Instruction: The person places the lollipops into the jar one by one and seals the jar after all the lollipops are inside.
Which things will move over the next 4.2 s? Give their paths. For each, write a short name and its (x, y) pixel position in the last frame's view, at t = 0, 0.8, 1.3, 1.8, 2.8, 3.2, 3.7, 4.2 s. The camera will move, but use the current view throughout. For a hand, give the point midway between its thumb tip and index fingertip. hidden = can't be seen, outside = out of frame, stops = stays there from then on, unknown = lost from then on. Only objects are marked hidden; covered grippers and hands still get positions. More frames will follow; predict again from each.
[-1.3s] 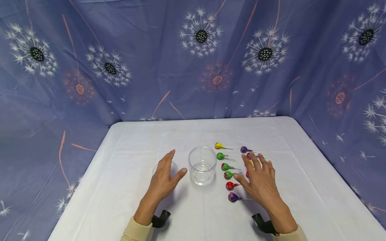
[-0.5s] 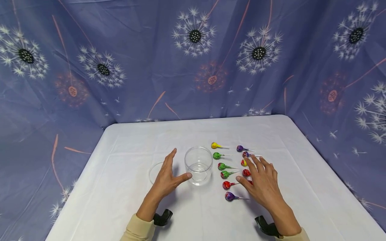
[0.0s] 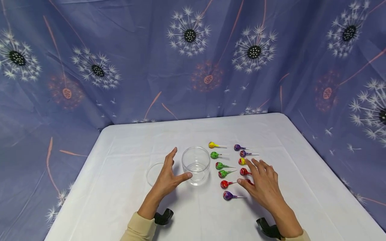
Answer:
left hand: (187, 161) (194, 161) (195, 161) unknown
right hand: (247, 171) (254, 178) (257, 181) (260, 186) (263, 188) (263, 188) (263, 189) (261, 186)

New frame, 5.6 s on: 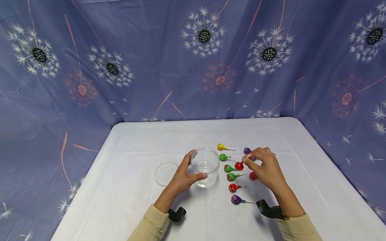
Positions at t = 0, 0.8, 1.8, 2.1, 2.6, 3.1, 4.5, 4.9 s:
red lollipop: (239, 165) (219, 156) (205, 164) (205, 165) (205, 165) (204, 171) stops
right hand: (248, 161) (226, 152) (209, 160) (207, 160) (207, 160) (207, 159) (260, 172) (269, 178)

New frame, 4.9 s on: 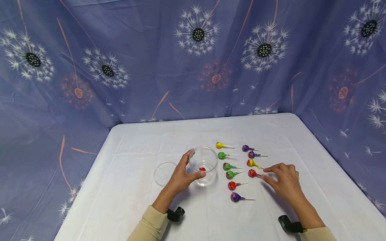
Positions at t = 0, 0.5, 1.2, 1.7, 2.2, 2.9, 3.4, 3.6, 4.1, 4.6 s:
red lollipop: (253, 173) (253, 173) (253, 173) (257, 174) (241, 162) (212, 155) (203, 160) (202, 161) (202, 163) (205, 163)
right hand: (267, 175) (272, 180) (270, 178) (263, 170) (248, 156) (217, 148) (206, 154) (205, 155) (204, 155) (221, 149)

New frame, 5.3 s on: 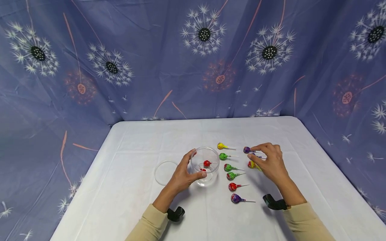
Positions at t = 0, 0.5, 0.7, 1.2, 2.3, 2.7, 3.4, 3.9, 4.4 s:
yellow lollipop: (252, 165) (252, 165) (252, 165) (252, 165) (252, 164) (256, 167) (242, 156) (223, 149) (209, 156)
right hand: (254, 154) (267, 163) (268, 167) (269, 172) (269, 166) (266, 161) (249, 147) (228, 141) (212, 148)

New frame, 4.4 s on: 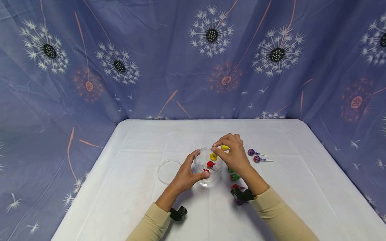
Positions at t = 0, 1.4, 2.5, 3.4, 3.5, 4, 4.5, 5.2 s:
yellow lollipop: (213, 157) (203, 168) stops
right hand: (217, 149) (220, 147) (268, 147) (274, 159) (274, 159) (274, 162) (273, 160) (264, 151)

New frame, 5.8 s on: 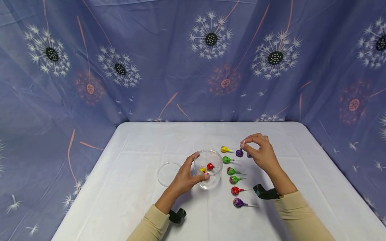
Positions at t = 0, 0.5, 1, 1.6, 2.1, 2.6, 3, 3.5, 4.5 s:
purple lollipop: (239, 153) (221, 155) (210, 161) (208, 164) (215, 172) stops
right hand: (245, 145) (226, 147) (213, 154) (210, 158) (212, 154) (230, 148) (248, 146) (262, 149) (266, 157)

